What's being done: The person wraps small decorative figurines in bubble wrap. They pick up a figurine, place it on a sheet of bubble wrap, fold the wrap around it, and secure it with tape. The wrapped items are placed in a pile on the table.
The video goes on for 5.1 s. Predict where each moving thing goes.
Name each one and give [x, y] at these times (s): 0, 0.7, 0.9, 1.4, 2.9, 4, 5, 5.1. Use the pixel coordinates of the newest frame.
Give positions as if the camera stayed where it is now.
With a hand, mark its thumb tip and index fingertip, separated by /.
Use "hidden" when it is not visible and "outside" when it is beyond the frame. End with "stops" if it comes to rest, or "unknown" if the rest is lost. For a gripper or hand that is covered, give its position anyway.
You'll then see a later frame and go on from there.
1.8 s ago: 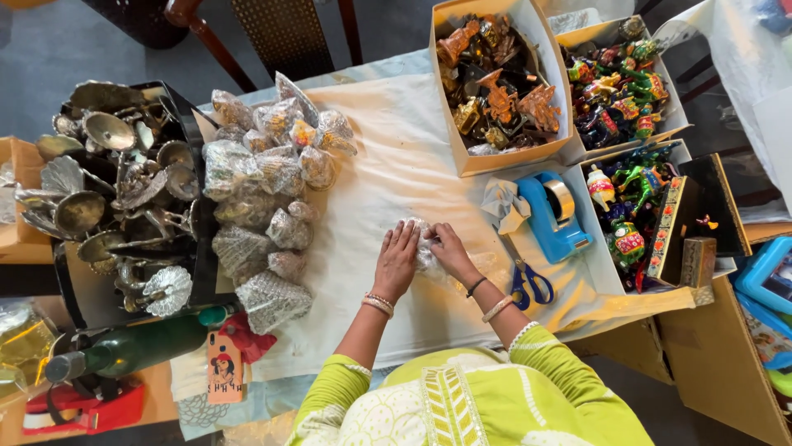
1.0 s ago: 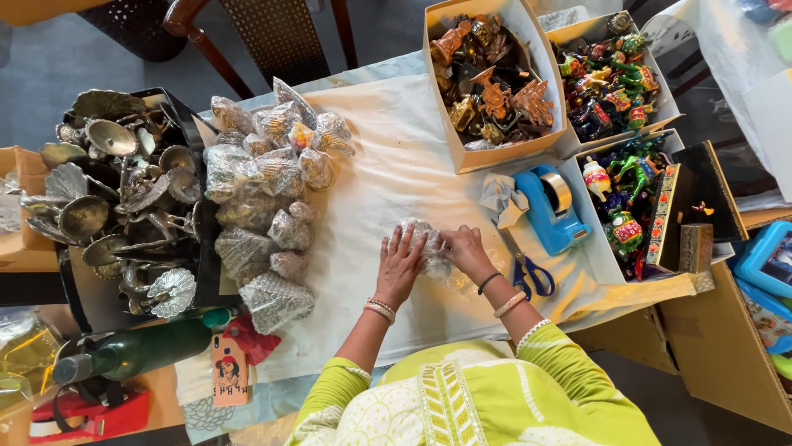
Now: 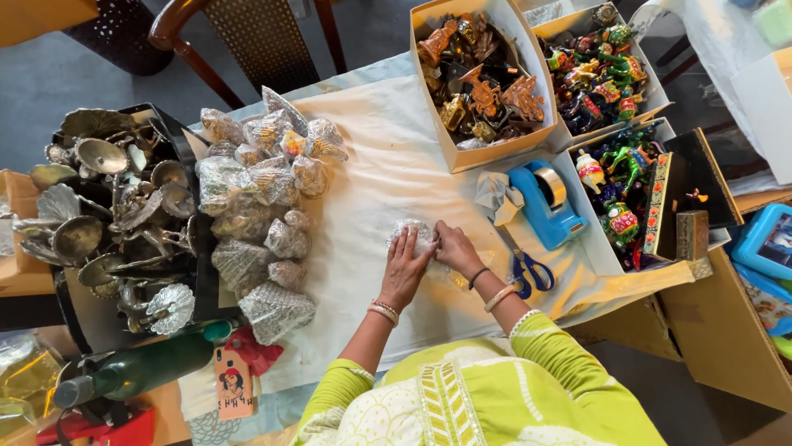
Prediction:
right hand: [433, 253]/[436, 236] [479, 288]/[477, 263] [478, 264]/[475, 260] [449, 283]/[439, 253] [453, 277]/[447, 265] [434, 247]/[436, 245] [445, 240]/[447, 237] [456, 240]/[455, 235]

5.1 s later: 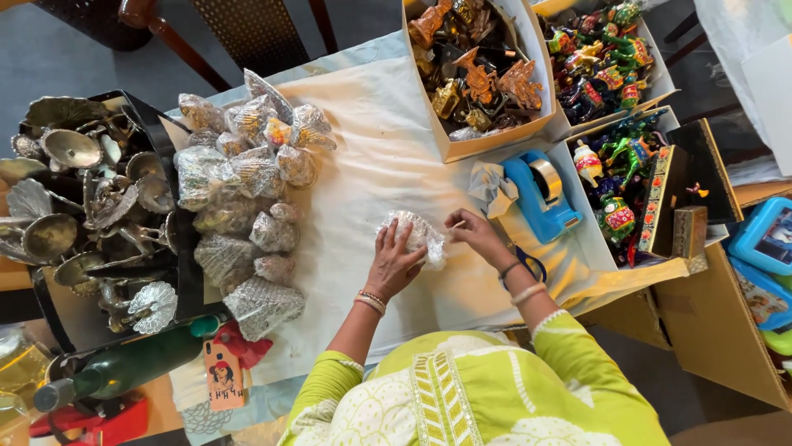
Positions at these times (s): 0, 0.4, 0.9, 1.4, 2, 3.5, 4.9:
left hand: [419, 265]/[425, 248] [420, 267]/[425, 246] [422, 271]/[427, 248] [431, 262]/[423, 237] [430, 265]/[419, 233] [430, 263]/[425, 243] [430, 258]/[422, 239]
right hand: [449, 232]/[448, 226] [443, 268]/[430, 254] [441, 270]/[433, 261] [434, 262]/[432, 255] [429, 252]/[426, 251] [429, 238]/[430, 227] [434, 243]/[442, 227]

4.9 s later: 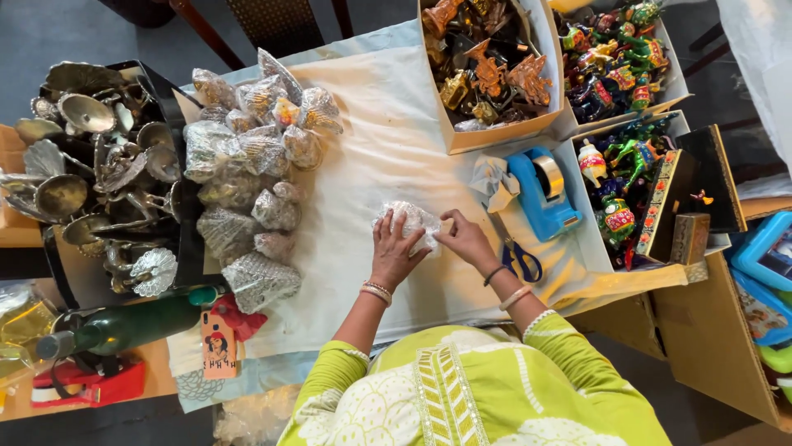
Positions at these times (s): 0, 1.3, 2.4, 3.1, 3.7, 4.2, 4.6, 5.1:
strip of clear tape: hidden hidden [572, 225] [529, 259] [421, 224] hidden hidden hidden
right hand: [435, 235]/[443, 220] [567, 224]/[568, 221] [565, 226]/[575, 223] [522, 255]/[526, 253] [425, 230]/[428, 226] [427, 233]/[419, 218] [427, 234]/[429, 211] [434, 222]/[436, 221]

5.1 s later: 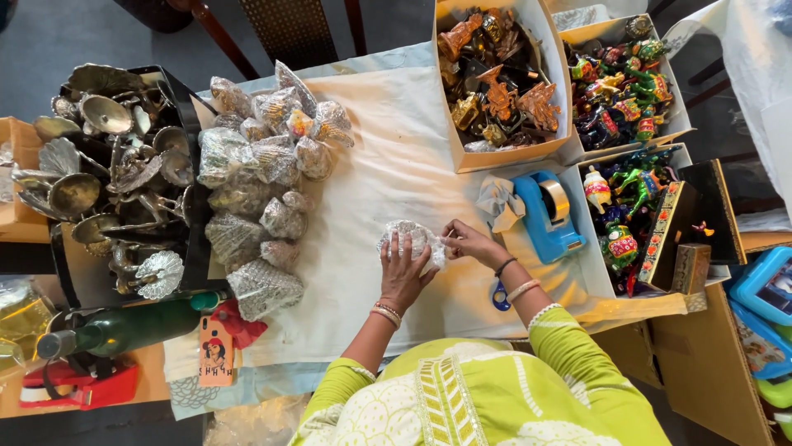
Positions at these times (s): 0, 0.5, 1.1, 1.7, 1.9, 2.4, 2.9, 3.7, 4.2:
bubble-wrapped figurine: [411, 245] [413, 244] [409, 237] [417, 242] [421, 241] [416, 241] [347, 238] [332, 210] [321, 269]
left hand: [436, 267]/[427, 246] [435, 269]/[424, 241] [403, 257]/[393, 227] [392, 249]/[385, 222] [397, 240]/[393, 223] [400, 234]/[391, 226] [341, 245]/[320, 237] [346, 215]/[312, 209] [333, 277]/[300, 270]
right hand: [441, 239]/[443, 237] [440, 244]/[443, 235] [426, 267]/[421, 241] [439, 252]/[431, 236] [441, 250]/[430, 233] [434, 239]/[423, 234] [433, 251]/[431, 226] [441, 244]/[434, 225] [344, 225]/[340, 208]

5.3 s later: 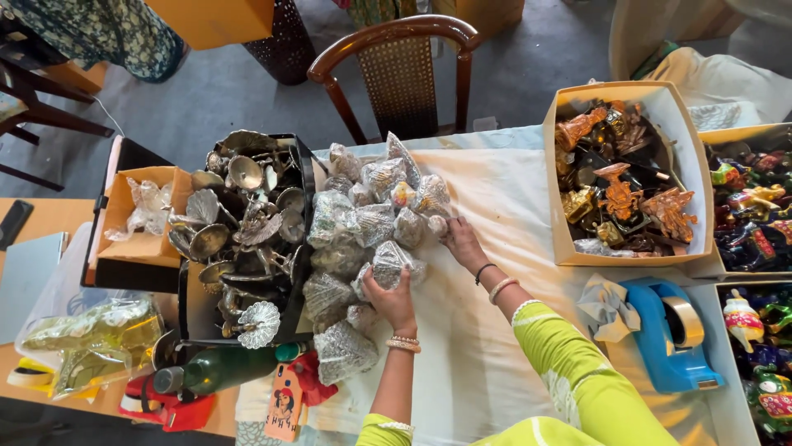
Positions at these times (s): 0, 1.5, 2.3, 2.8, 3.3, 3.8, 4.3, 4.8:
bubble-wrapped figurine: [392, 266] [391, 285] stops
left hand: [408, 267]/[374, 267] [444, 334]/[430, 312] [405, 358]/[406, 348] outside outside [333, 443]/[325, 443] outside outside
right hand: [440, 240]/[445, 220] [520, 349]/[516, 329] [537, 365]/[532, 347] [546, 348]/[543, 334] [548, 339]/[545, 323] stops

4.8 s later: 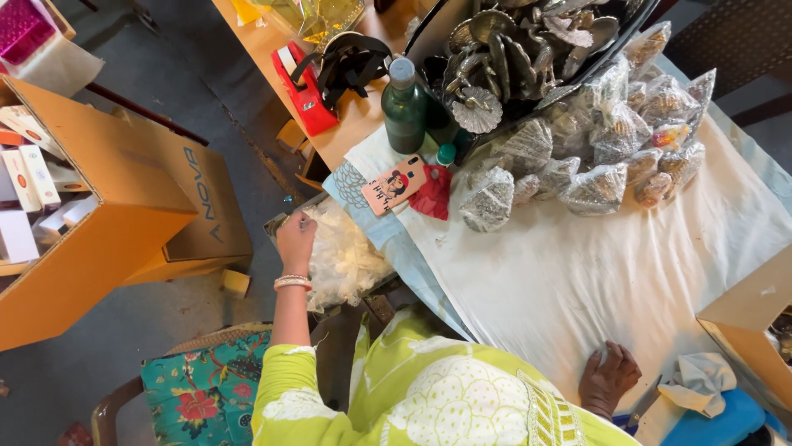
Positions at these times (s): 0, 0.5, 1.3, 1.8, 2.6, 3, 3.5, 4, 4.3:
clear plastic wrap sheet: hidden hidden [316, 260] [460, 287] [551, 358] [587, 336] [572, 327] [588, 347] [592, 348]
left hand: [308, 220]/[308, 222] [320, 216]/[309, 215] [327, 252]/[326, 247] [471, 277]/[468, 281] [558, 316]/[564, 309] [575, 325]/[567, 325] [561, 287]/[556, 289] [556, 345]/[566, 338] [571, 347]/[575, 338]
right hand: [595, 353]/[607, 341] [594, 355]/[607, 343] [591, 353]/[603, 341] [558, 330]/[565, 316] [613, 373]/[603, 381] [640, 396]/[632, 378] [582, 357]/[578, 350] [599, 357]/[595, 354] [593, 364]/[610, 354]

